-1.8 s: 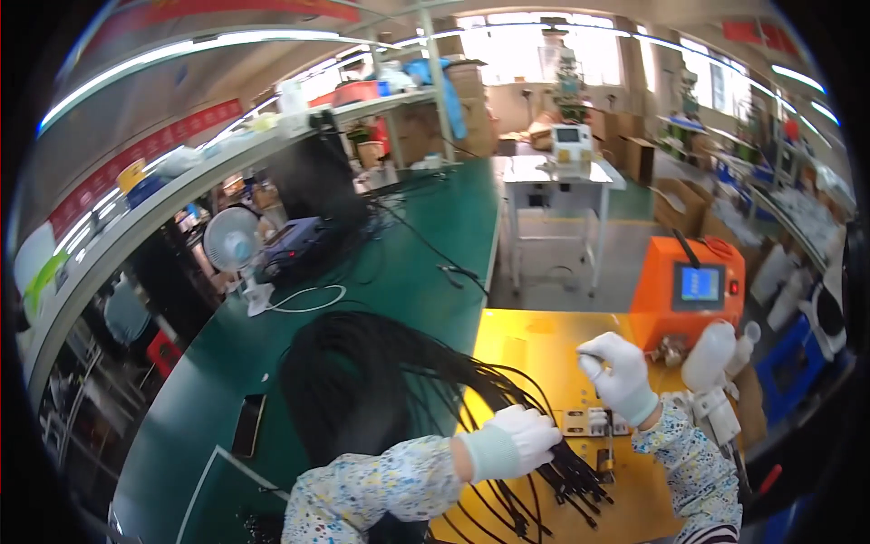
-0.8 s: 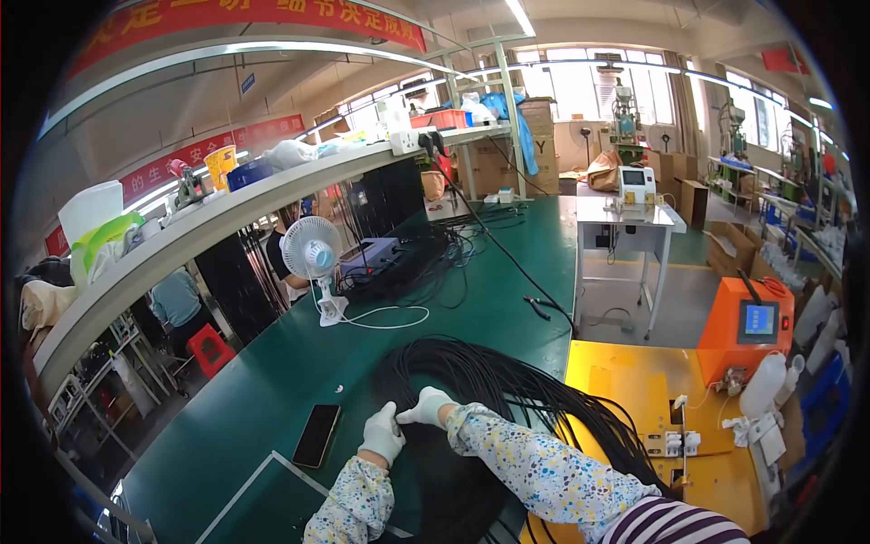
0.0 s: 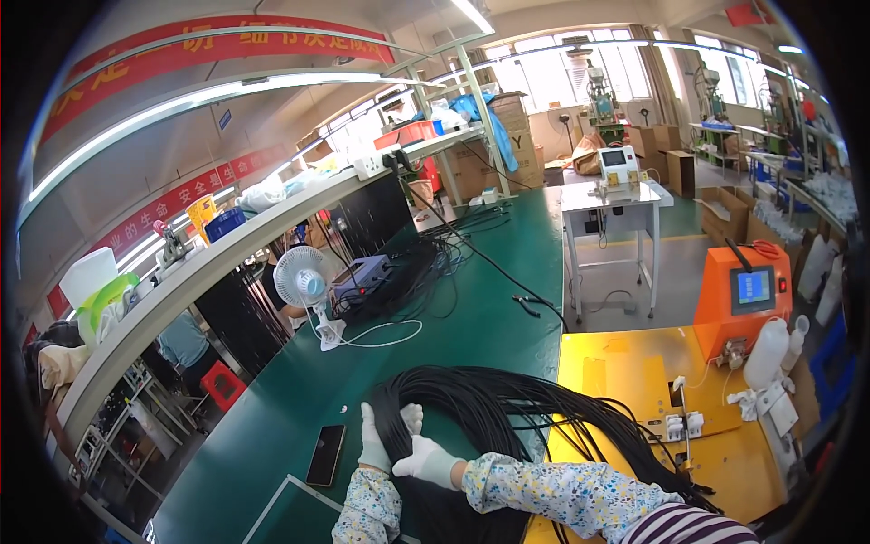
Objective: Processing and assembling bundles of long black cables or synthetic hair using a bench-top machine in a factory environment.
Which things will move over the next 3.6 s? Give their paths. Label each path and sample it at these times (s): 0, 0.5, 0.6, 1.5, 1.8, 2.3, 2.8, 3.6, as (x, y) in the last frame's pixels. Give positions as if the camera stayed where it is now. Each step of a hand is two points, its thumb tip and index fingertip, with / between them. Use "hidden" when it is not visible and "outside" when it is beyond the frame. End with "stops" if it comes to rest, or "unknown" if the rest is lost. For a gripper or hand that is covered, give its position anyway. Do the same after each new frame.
bundle of long black cables: (397, 401) (422, 319) (403, 292) hidden hidden hidden hidden hidden
left hand: (369, 399)/(410, 404) (362, 408)/(483, 366) outside/(605, 332) unknown
right hand: (392, 474)/(410, 447) (442, 323)/(503, 255) (420, 236)/(542, 134) unknown

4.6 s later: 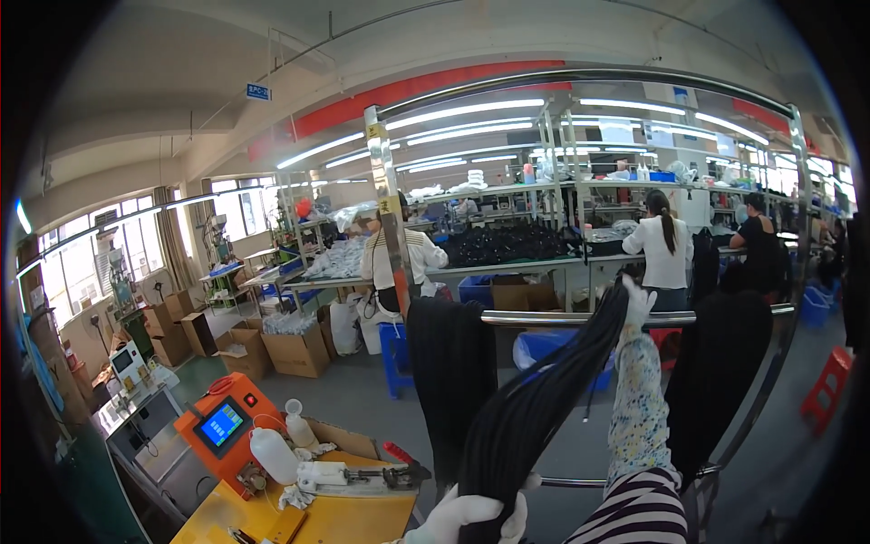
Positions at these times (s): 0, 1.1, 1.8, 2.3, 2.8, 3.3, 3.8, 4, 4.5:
bundle of long black cables: (523, 415) (538, 382) (647, 399) (626, 417) (609, 383) (618, 372) (682, 371) (680, 385) (674, 374)
left hand: (478, 505)/(527, 491) (539, 470)/(553, 456) (607, 482)/(602, 483) (603, 500)/(594, 504) (579, 500)/(566, 502) (591, 469)/(571, 450) (411, 450)/(398, 423) (372, 469)/(367, 450) (322, 528)/(311, 505)
right hand: (610, 282)/(616, 277) (597, 296)/(556, 300) (673, 317)/(665, 316) (574, 311)/(580, 325) (627, 396)/(642, 375) (594, 434)/(574, 408) (695, 293)/(688, 294) (693, 312)/(688, 318) (684, 328)/(696, 322)

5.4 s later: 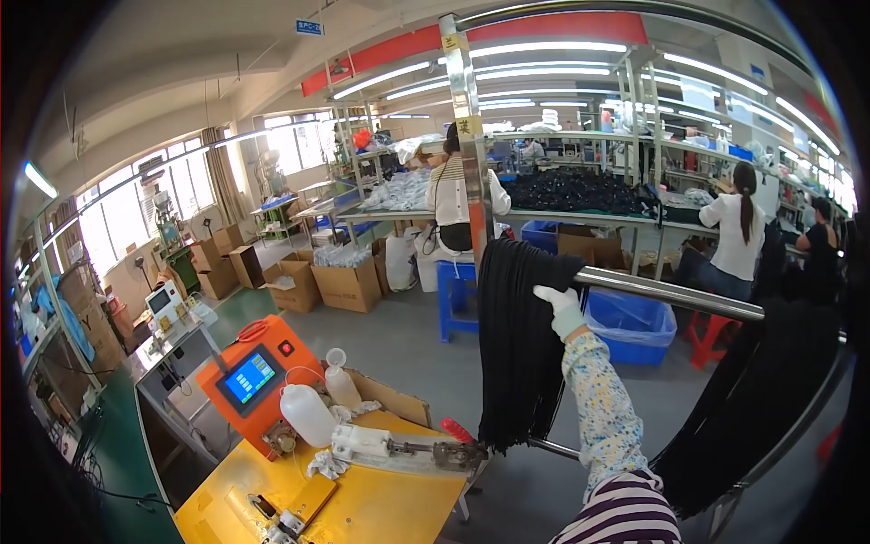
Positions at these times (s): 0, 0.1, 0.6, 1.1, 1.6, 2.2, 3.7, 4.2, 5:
bundle of long black cables: (546, 333) (551, 330) (555, 325) (593, 353) (693, 376) hidden outside outside outside
right hand: (537, 290)/(540, 282) (553, 293)/(551, 285) (559, 278)/(548, 277) (613, 291)/(592, 291) (691, 239)/(664, 229) outside (610, 423)/(574, 424) outside (472, 540)/(463, 535)

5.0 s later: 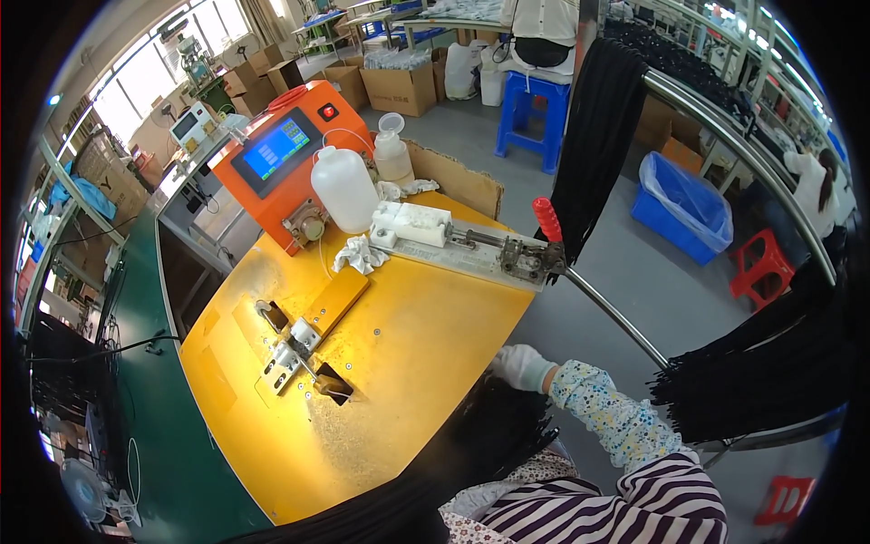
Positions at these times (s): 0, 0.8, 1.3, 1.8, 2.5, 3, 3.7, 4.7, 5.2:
bundle of long black cables: (387, 506) (386, 510) (401, 509) (326, 531) hidden hidden (547, 427) (372, 468) (301, 520)
right hand: (499, 375)/(491, 367) (495, 388)/(488, 384) (518, 367)/(514, 365) (516, 405)/(505, 386) (568, 535)/(625, 522) (790, 144)/(770, 65) (598, 474)/(577, 470) (443, 439)/(424, 430) (357, 430)/(342, 418)

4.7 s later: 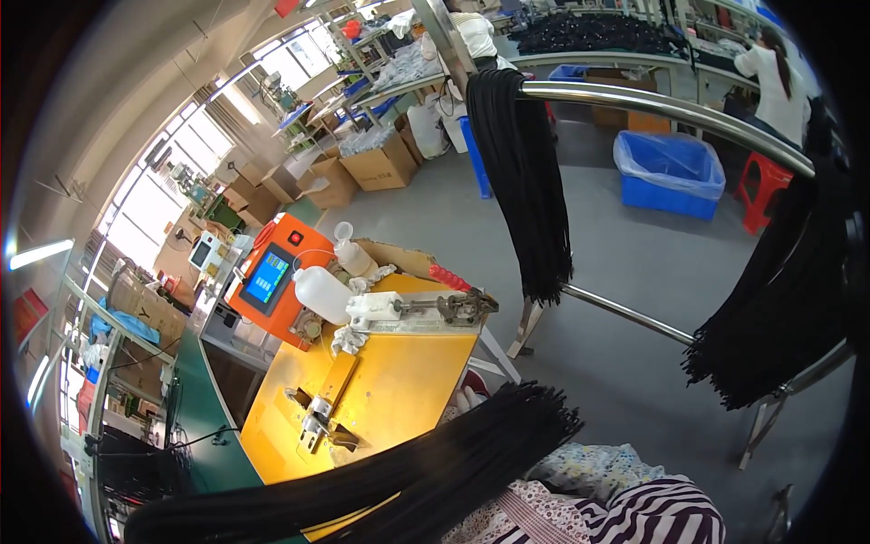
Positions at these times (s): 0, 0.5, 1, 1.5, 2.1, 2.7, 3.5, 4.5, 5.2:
bundle of long black cables: (360, 492) (374, 497) (244, 502) (314, 472) (317, 479) (307, 478) stops
right hand: (453, 474)/(441, 470) (379, 476)/(371, 469) (337, 466)/(329, 461) (297, 439)/(292, 436) (292, 403)/(287, 386) (290, 402)/(285, 399) (297, 372)/(294, 374) (327, 404)/(323, 403) (326, 397)/(323, 395)

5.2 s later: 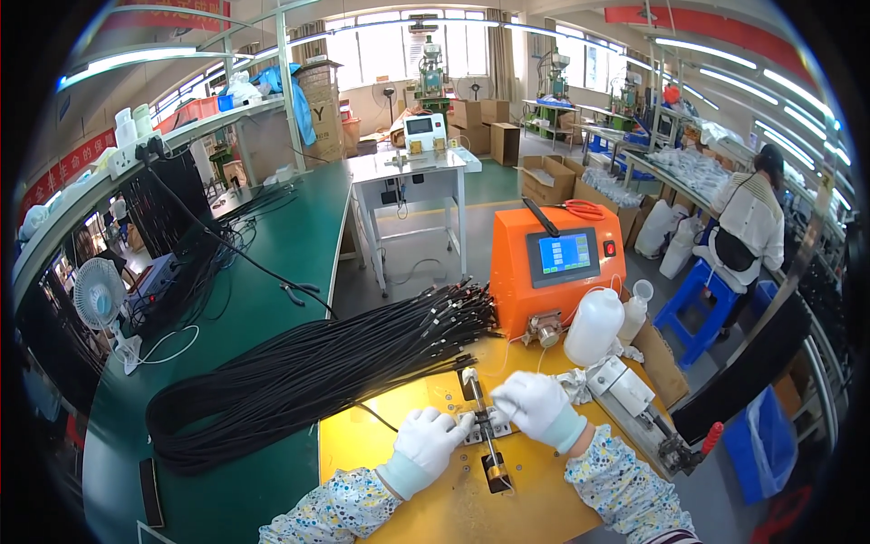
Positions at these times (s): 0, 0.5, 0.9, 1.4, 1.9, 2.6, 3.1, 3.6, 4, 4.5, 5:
single black cable: (377, 416) (383, 410) (373, 407) (379, 417) (373, 443) stops
single black cable: hidden (396, 370) (375, 392) (401, 406) (378, 449) (378, 447) (386, 452) (382, 448) (380, 446) (380, 444) (375, 427)
left hand: (450, 437)/(471, 419) (453, 438)/(474, 419) (452, 435)/(467, 415) (457, 463)/(467, 445) (475, 431)/(471, 420) (471, 431)/(470, 423) (476, 440)/(476, 431) (465, 431)/(472, 413) (457, 439)/(478, 419) (457, 438)/(473, 416) (454, 431)/(455, 419)
right hand: (500, 408)/(500, 403) (432, 355)/(430, 351) (435, 366)/(436, 364) (475, 380)/(477, 378) (494, 421)/(494, 417) (493, 427)/(490, 415) (486, 435)/(483, 424) (496, 420)/(497, 414) (469, 382)/(471, 379) (442, 359)/(443, 356) (483, 353)/(481, 350)

